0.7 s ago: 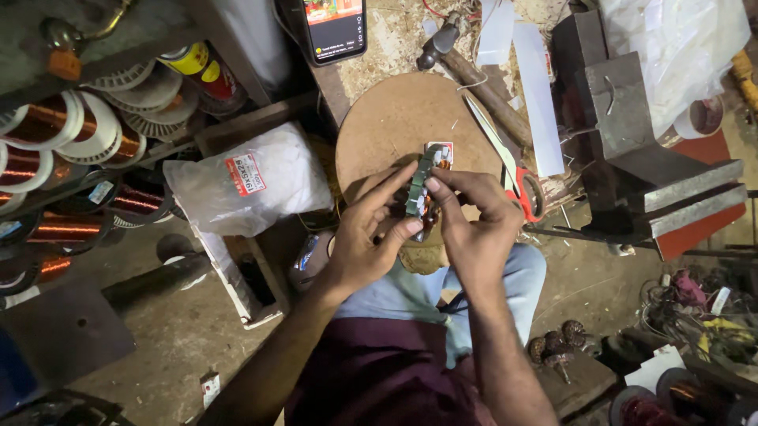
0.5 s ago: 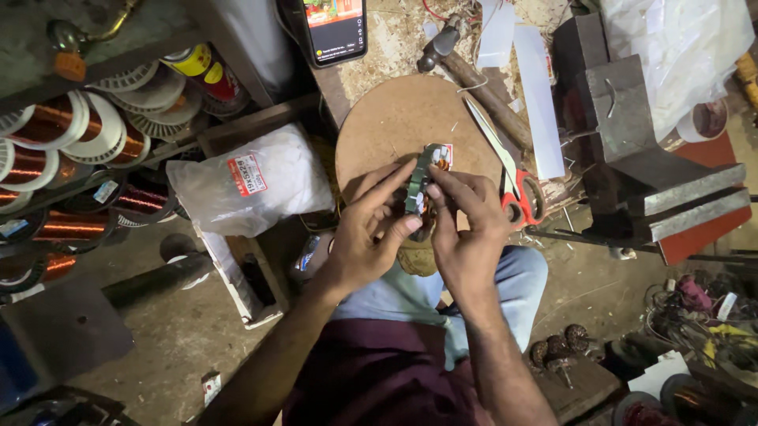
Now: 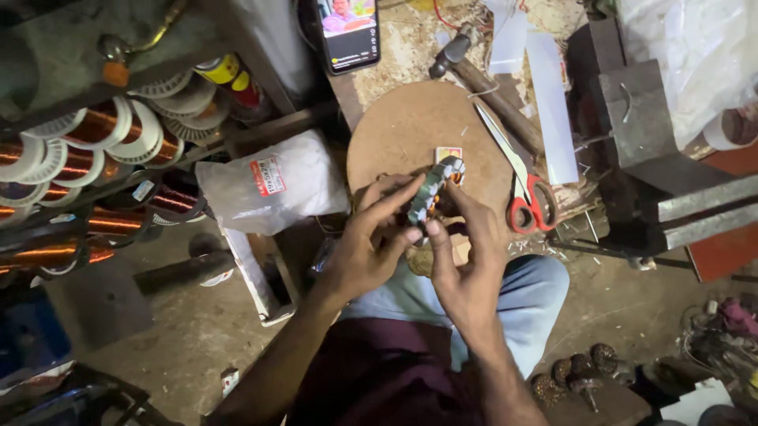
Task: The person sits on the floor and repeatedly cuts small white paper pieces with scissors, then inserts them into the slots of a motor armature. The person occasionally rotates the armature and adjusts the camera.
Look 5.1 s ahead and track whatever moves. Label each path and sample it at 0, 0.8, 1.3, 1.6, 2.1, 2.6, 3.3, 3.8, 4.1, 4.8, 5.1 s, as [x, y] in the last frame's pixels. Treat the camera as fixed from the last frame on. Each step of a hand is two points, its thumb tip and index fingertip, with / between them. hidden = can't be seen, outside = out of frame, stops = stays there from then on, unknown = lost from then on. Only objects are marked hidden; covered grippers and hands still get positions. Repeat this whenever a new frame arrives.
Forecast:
copper-wound motor armature: [434, 193] [478, 243] [448, 187] [446, 184] [447, 185] [453, 179] [444, 185] stops
red-handled scissors: [521, 178] [521, 178] [521, 178] [521, 178] [521, 178] [521, 178] [521, 178] [521, 178] [521, 178] [521, 210] [528, 309]
left hand: [419, 233]/[422, 183] [469, 231]/[470, 208] [451, 188]/[479, 168] [450, 190]/[482, 177] [416, 206]/[450, 172] [462, 216]/[450, 182] [447, 268]/[460, 266] [420, 323]/[420, 297] [424, 283]/[434, 275] [408, 344]/[412, 336] [406, 350]/[409, 342]
right hand: [438, 223]/[455, 190] [490, 292]/[501, 265] [448, 299]/[448, 276] [468, 259]/[475, 238] [450, 202]/[463, 185] [493, 216]/[493, 208] [523, 271]/[504, 258] [435, 294]/[430, 295] [406, 357]/[405, 353] [525, 255]/[536, 248] [504, 324]/[517, 306]

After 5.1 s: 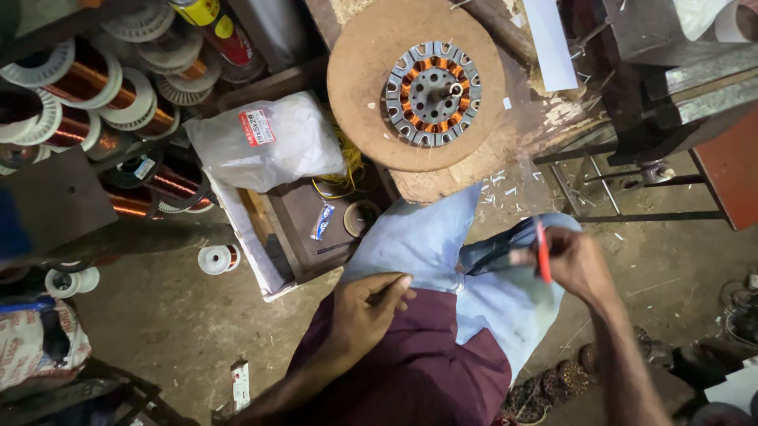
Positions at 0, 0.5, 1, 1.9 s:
red-handled scissors: [541, 246] [478, 276] [497, 313] [515, 109]
left hand: [407, 283]/[411, 278] [403, 287]/[407, 281] [609, 272]/[614, 214] [554, 222]/[574, 177]
right hand: [516, 264]/[529, 247] [482, 314]/[489, 284] [481, 338]/[495, 322] [536, 258]/[557, 211]

